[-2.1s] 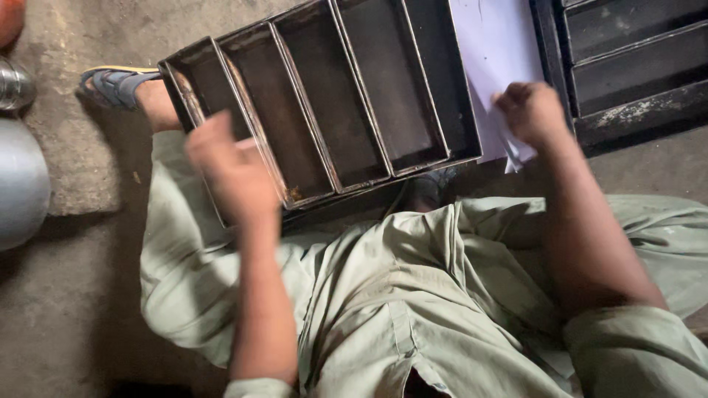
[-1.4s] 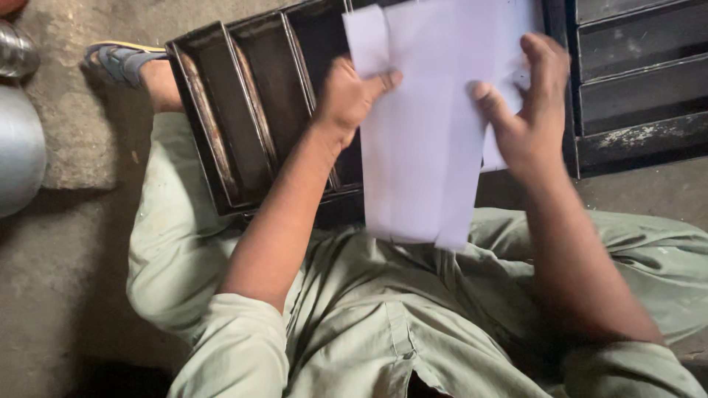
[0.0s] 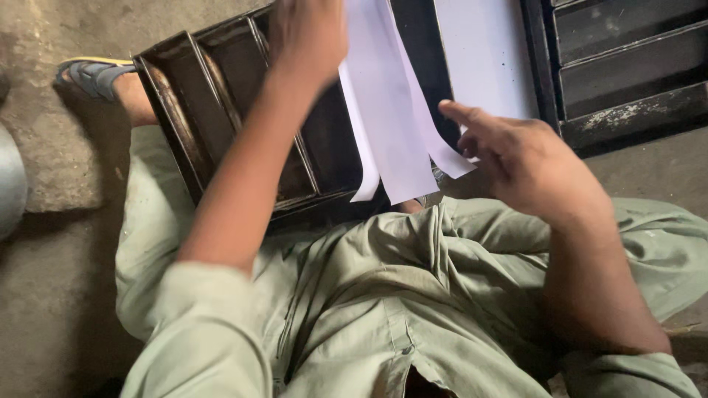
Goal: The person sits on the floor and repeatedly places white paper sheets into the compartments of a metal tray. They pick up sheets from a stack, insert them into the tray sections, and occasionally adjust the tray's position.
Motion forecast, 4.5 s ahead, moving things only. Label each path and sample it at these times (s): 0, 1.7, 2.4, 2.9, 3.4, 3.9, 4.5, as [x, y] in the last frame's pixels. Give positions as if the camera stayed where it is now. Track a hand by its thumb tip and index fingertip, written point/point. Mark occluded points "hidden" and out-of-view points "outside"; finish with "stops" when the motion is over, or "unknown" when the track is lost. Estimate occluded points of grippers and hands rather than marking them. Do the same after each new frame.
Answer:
white paper sheet: [393, 99] [392, 103] [377, 76] stops
white paper sheet: [487, 61] [487, 61] [487, 57] [452, 101] [367, 164] [364, 171] [328, 115]
left hand: [337, 3]/outside [377, 49]/[371, 19] [296, 165]/[268, 131] [326, 147]/[300, 105] [326, 103]/[329, 93] [336, 83]/[341, 68] [277, 14]/outside
right hand: [467, 150]/[440, 98] [559, 366]/[540, 345] [481, 116]/[488, 115] [466, 120]/[453, 124] [398, 96]/[401, 68] [399, 97]/[386, 76] [376, 189]/[365, 132]

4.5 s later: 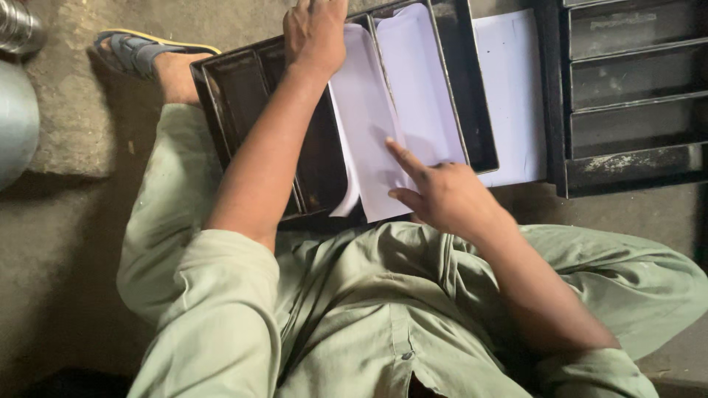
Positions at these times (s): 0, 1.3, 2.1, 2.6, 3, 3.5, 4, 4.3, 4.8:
white paper sheet: [363, 122] [371, 121] [333, 45] stops
white paper sheet: [512, 97] [512, 97] [508, 100] [508, 92] [510, 88] [425, 131] [359, 167] [337, 156] [348, 174]
left hand: [329, 25]/outside [359, 74]/[360, 47] [369, 158]/[360, 124] [369, 150]/[359, 121] [366, 148]/[356, 121] [386, 114]/[380, 80] [329, 94]/[332, 91] [308, 94]/[311, 85] [323, 97]/[312, 75]
right hand: [402, 195]/[400, 140] [371, 228]/[369, 190] [494, 135]/[500, 126] [478, 157]/[483, 137] [498, 137]/[504, 144] [404, 206]/[385, 190] [384, 97]/[381, 93] [369, 104]/[360, 93] [369, 101]/[359, 88]

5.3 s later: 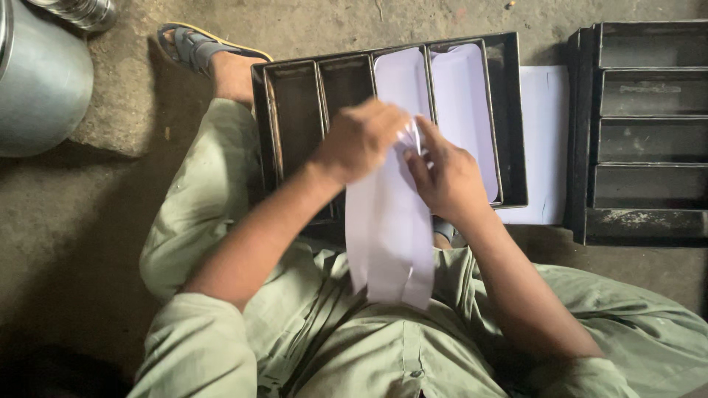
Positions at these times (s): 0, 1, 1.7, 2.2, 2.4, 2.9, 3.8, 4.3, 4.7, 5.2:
white paper sheet: [389, 210] [348, 147] [353, 149] [354, 150] [360, 146] [347, 131] stops
white paper sheet: [543, 144] [543, 144] [543, 144] [543, 144] [543, 144] [540, 143] [505, 137] [353, 191] [340, 194] [326, 184]
left hand: [395, 128]/[401, 121] [332, 220]/[334, 215] [362, 103]/[362, 94] [357, 107]/[353, 97] [359, 101]/[353, 98] [353, 182]/[342, 145] [390, 166]/[382, 116] [336, 111]/[338, 115] [335, 111]/[335, 94] [290, 87]/[293, 54]
right hand: [413, 156]/[418, 120] [404, 219]/[372, 208] [345, 237]/[343, 200] [350, 245]/[344, 207] [349, 261]/[336, 215] [541, 150]/[555, 131] [480, 188]/[488, 152] [383, 124]/[379, 126] [385, 120]/[376, 105] [353, 185]/[348, 153]

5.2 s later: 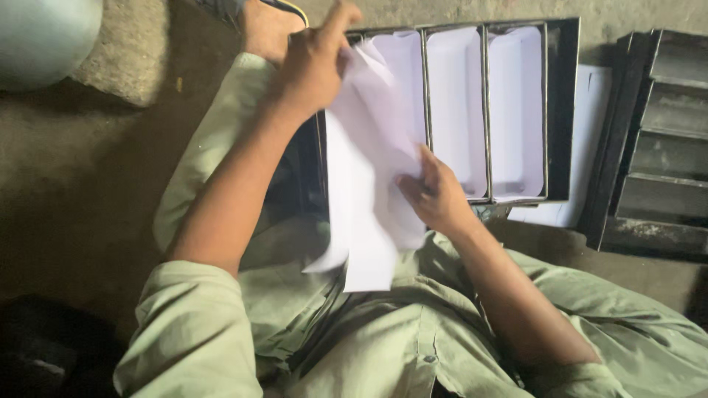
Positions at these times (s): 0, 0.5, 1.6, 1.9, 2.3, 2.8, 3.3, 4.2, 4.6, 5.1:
dark metal compartment tray: [434, 116] [434, 116] [434, 116] [434, 116] [434, 116] [434, 116] [434, 116] [393, 111] [453, 129] hidden
dark metal compartment tray: [666, 144] [666, 144] [666, 144] [666, 144] [666, 144] [666, 144] [666, 144] [697, 143] [651, 124] [429, 112]
white paper sheet: [371, 166] [388, 210] [349, 142] [345, 134] [342, 140] [342, 122] [345, 141] [343, 119] [343, 119] hidden
left hand: [342, 57]/[355, 21] [390, 109]/[382, 104] [326, 33]/[333, 22] [318, 62]/[321, 24] [323, 204]/[323, 201] [347, 132]/[340, 129] [347, 86]/[349, 69] [295, 81]/[287, 83] [312, 58]/[312, 26] [269, 125]/[269, 98]
right hand: [401, 171]/[399, 137] [428, 119]/[419, 126] [387, 217]/[405, 157] [412, 236]/[407, 189] [386, 212]/[361, 197] [338, 224]/[340, 191] [335, 241]/[328, 195] [644, 221]/[641, 222] [661, 259]/[657, 255] [594, 167]/[586, 161]

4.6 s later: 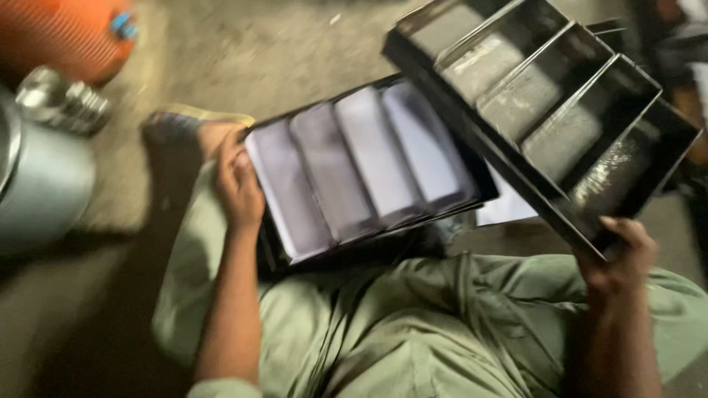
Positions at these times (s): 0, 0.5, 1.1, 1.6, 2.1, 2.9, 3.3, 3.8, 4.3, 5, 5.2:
dark metal compartment tray: [548, 111] [355, 163] [353, 178] [323, 186] [345, 170] stops
white paper sheet: [503, 205] [503, 205] [503, 205] [503, 205] [495, 144] [433, 193] [443, 224] [437, 215] [434, 167] [426, 150] [433, 148]
left hand: [240, 156]/[238, 134] [226, 217]/[222, 195] [224, 238]/[209, 193] [221, 221]/[202, 196] [375, 198]/[352, 159] [403, 142]/[401, 129] [432, 129]/[426, 136] [444, 133]/[454, 121] [400, 76]/[395, 56] [455, 241]/[427, 233] [433, 169]/[421, 166]
right hand: [615, 218]/[611, 216] [504, 161]/[503, 158] [560, 272]/[544, 262] [557, 161]/[540, 150] [497, 197]/[498, 196] [484, 149]/[502, 115] [477, 154]/[463, 140] [468, 177]/[475, 145] [508, 227]/[490, 196] [464, 256]/[470, 222] [451, 252]/[450, 212]

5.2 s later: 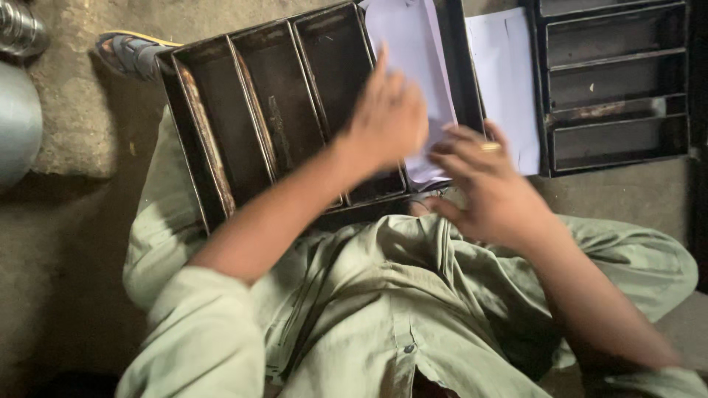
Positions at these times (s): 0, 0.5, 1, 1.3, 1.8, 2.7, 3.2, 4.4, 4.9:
white paper sheet: [420, 88] [418, 103] [411, 90] stops
white paper sheet: [503, 86] [503, 86] [500, 92] [493, 101] [388, 141] [375, 149] hidden [352, 117] [351, 122]
left hand: [420, 114]/[408, 110] [406, 65]/[398, 43] [440, 207]/[408, 189] [437, 206]/[417, 185] [373, 54]/[369, 38] [352, 49]/[358, 39] unknown
right hand: [427, 205]/[432, 163] [414, 211]/[409, 170] [472, 163]/[479, 139] [489, 128]/[503, 133] [410, 172]/[422, 151] [411, 144]/[429, 85] [438, 187]/[414, 142] [394, 207]/[375, 170] [484, 144]/[488, 138]

